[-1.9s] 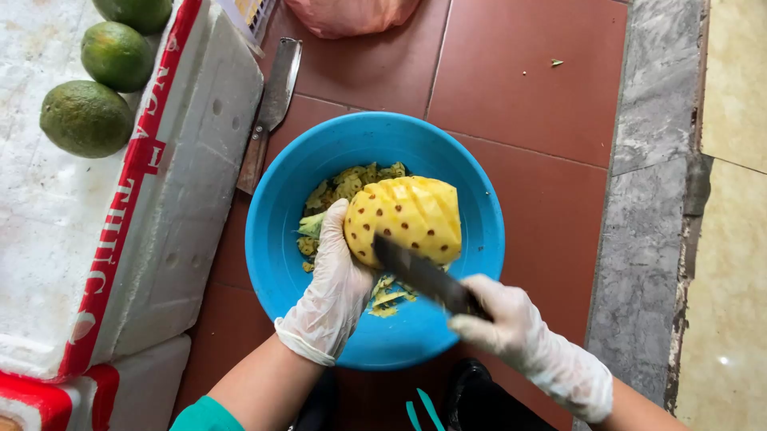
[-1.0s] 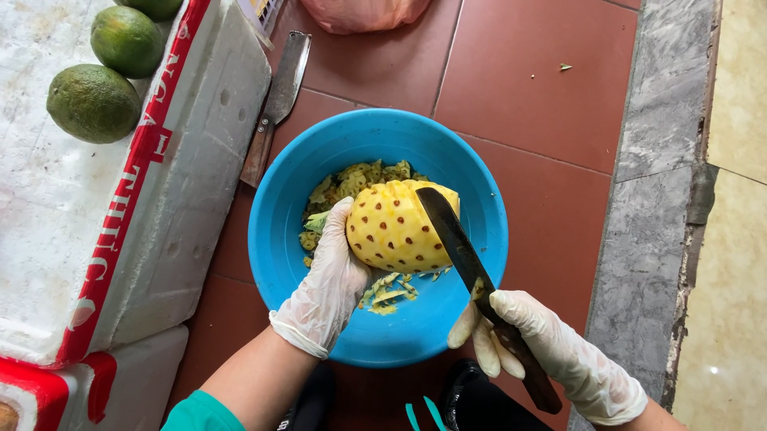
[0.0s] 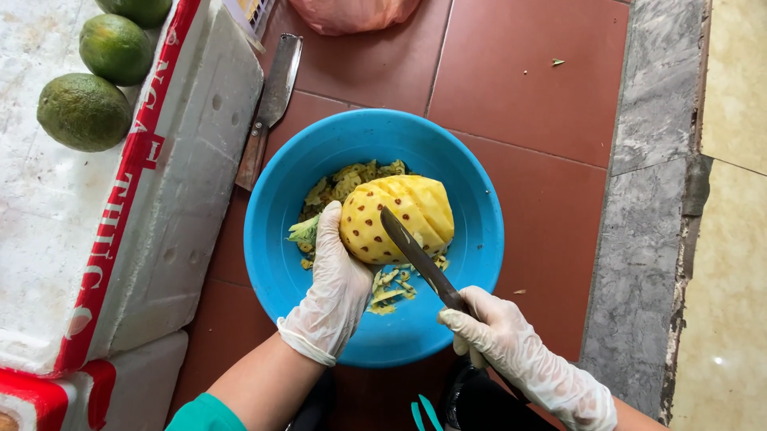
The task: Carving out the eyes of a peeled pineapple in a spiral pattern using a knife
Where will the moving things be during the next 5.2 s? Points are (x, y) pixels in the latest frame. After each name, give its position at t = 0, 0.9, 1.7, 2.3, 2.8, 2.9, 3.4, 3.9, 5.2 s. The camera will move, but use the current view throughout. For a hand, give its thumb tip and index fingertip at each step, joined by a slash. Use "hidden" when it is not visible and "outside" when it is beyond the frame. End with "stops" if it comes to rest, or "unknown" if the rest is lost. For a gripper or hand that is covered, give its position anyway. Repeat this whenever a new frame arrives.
peeled yellow pineapple: (397, 219) (401, 224) (398, 223) (405, 222) (419, 229) (421, 232) (409, 224) (414, 227) (408, 225)
dark-bladed knife with wooden handle: (451, 297) (448, 308) (454, 299) (452, 296) (445, 284) (447, 293) (476, 299) (468, 292) (448, 301)
left hand: (332, 203)/(352, 200) (341, 209)/(357, 206) (338, 210)/(356, 209) (349, 213)/(350, 210) (354, 215)/(359, 211) (359, 219)/(365, 214) (349, 209)/(353, 207) (354, 213)/(358, 210) (344, 210)/(352, 204)
right hand: (444, 313)/(447, 319) (442, 326)/(444, 326) (449, 310)/(446, 327) (439, 304)/(447, 316) (437, 298)/(440, 298) (442, 316)/(445, 305) (481, 288)/(436, 337) (473, 283)/(432, 332) (441, 312)/(437, 331)

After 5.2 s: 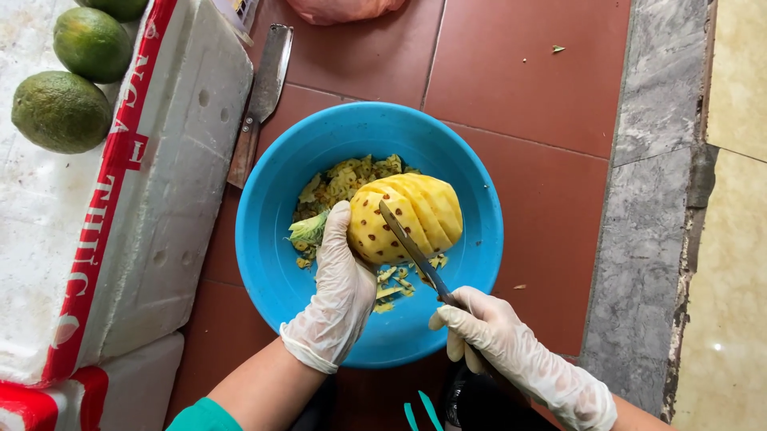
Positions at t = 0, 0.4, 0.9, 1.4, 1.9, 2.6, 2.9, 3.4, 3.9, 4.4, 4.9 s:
peeled yellow pineapple: (404, 218) (405, 216) (405, 215) (412, 215) (430, 215) (417, 217) (421, 218) (437, 233) (433, 233) (414, 224) (415, 223)
dark-bladed knife with wooden handle: (446, 295) (444, 293) (442, 294) (443, 289) (447, 280) (466, 299) (468, 300) (473, 295) (474, 285) (458, 299) (460, 304)
left hand: (337, 204)/(346, 197) (339, 203)/(348, 196) (338, 203)/(347, 194) (348, 206)/(351, 193) (370, 206)/(362, 188) (352, 203)/(356, 197) (354, 205)/(358, 198) (377, 214)/(376, 200) (385, 217)/(361, 200) (372, 213)/(351, 198) (374, 218)/(358, 194)
right hand: (439, 306)/(435, 326) (438, 306)/(435, 326) (437, 305)/(432, 329) (437, 298)/(434, 322) (442, 291)/(427, 302) (472, 286)/(430, 342) (475, 287)/(431, 342) (478, 276)/(433, 334) (479, 264)/(433, 324) (453, 312)/(452, 328) (459, 318)/(454, 339)

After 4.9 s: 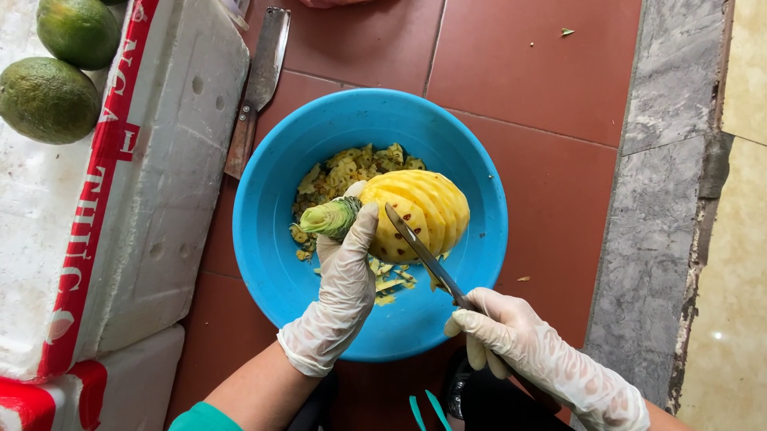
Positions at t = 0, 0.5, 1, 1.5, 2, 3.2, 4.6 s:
dark-bladed knife with wooden handle: (460, 298) (464, 298) (481, 290) (478, 299) (479, 301) (483, 290) (454, 293)
left hand: (370, 211)/(355, 185) (390, 225)/(372, 182) (386, 207)/(376, 179) (372, 202)/(362, 183) (373, 203)/(365, 184) (407, 218)/(389, 188) (340, 191)/(351, 192)
right hand: (458, 313)/(453, 333) (461, 313)/(449, 331) (486, 289)/(446, 336) (481, 290)/(442, 350) (487, 292)/(446, 352) (486, 275)/(444, 335) (443, 308)/(452, 316)

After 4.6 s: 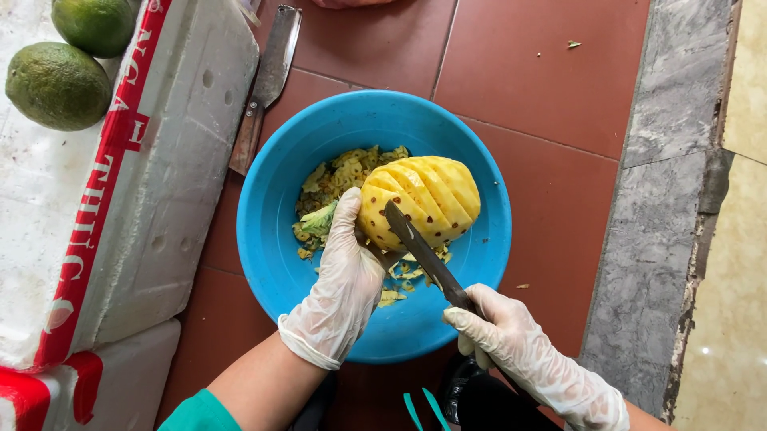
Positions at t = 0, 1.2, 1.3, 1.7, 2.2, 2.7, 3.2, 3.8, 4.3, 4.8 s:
peeled yellow pineapple: (419, 204) (435, 208) (432, 207) (432, 207) (449, 218) (436, 216) (406, 204) (422, 207) (430, 211) (431, 209)
dark-bladed knife with wooden handle: (458, 297) (468, 294) (478, 298) (478, 300) (479, 287) (481, 293) (474, 298) (451, 299) (450, 293) (444, 284)
left hand: (351, 191)/(359, 192) (371, 197)/(376, 194) (366, 194)/(374, 191) (366, 194)/(374, 191) (387, 205)/(390, 198) (382, 205)/(381, 205) (353, 199)/(340, 202) (364, 201)/(370, 201) (385, 206)/(388, 206) (387, 205)/(376, 211)
right hand: (447, 312)/(455, 320) (467, 294)/(437, 332) (483, 288)/(440, 338) (483, 287)/(442, 343) (481, 271)/(442, 329) (479, 298)/(453, 328) (471, 303)/(450, 331) (442, 318)/(449, 324) (440, 306)/(441, 322) (432, 293)/(431, 305)

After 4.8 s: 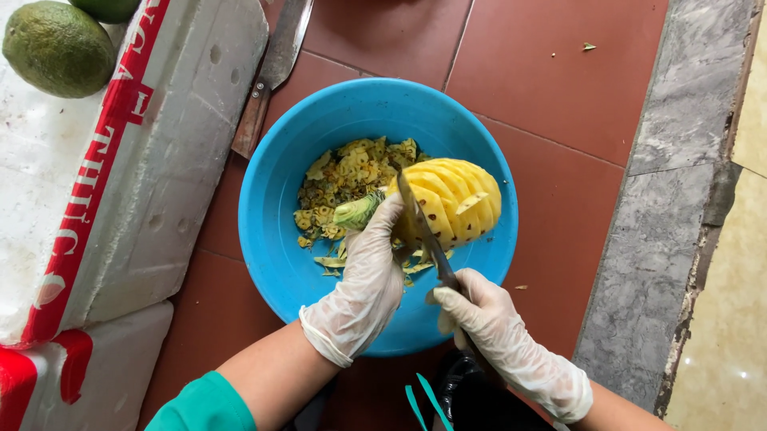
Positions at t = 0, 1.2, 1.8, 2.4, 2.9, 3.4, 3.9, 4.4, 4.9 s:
peeled yellow pineapple: (442, 204) (457, 217) (432, 210) (384, 195) (370, 202) (370, 203) (446, 235) (380, 233) (319, 219)
dark-bladed knife with wooden handle: (449, 280) (474, 289) (501, 292) (499, 269) (505, 285) (606, 289) (516, 223) (459, 239) (413, 300)
left hand: (399, 196)/(385, 202) (407, 205)/(405, 197) (393, 202)/(368, 198) (346, 182)/(316, 192) (339, 186)/(313, 192) (326, 196)/(317, 189) (371, 216)/(380, 217) (279, 227)/(296, 170) (226, 220)/(249, 175)
right hand: (437, 288)/(435, 300) (478, 277)/(437, 326) (502, 286)/(456, 326) (503, 294)/(502, 261) (516, 306)/(503, 282) (608, 320)/(595, 264) (511, 227)/(478, 251) (469, 231)/(417, 238) (401, 324)/(406, 322)

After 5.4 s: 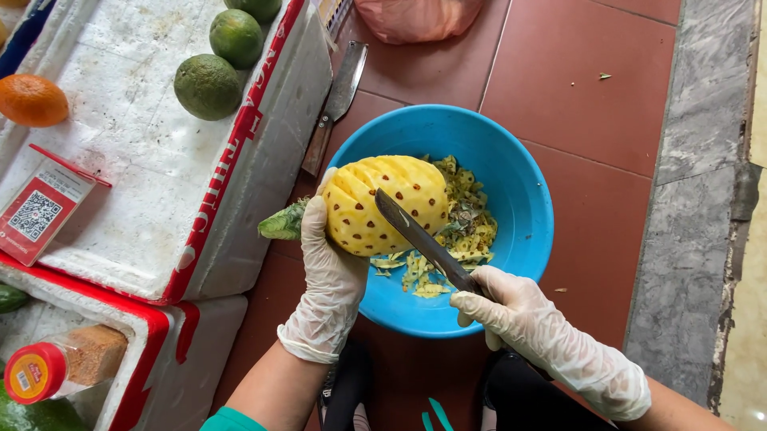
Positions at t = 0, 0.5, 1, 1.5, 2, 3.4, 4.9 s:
peeled yellow pineapple: (385, 205) (389, 204) (417, 202) (431, 215) (414, 209) (409, 211) (396, 213)
dark-bladed knife with wooden handle: (463, 279) (462, 286) (464, 280) (474, 283) (499, 281) (477, 296) (494, 297)
left hand: (317, 203)/(331, 173) (320, 206)/(336, 165) (360, 221)/(360, 156) (373, 205)/(380, 170) (361, 205)/(368, 168) (356, 211)/(361, 171) (338, 203)/(350, 182)
right hand: (457, 298)/(460, 301) (451, 303)/(458, 306) (458, 294)/(450, 311) (469, 307)/(458, 299) (510, 261)/(461, 335) (472, 308)/(470, 332) (485, 311)/(498, 324)

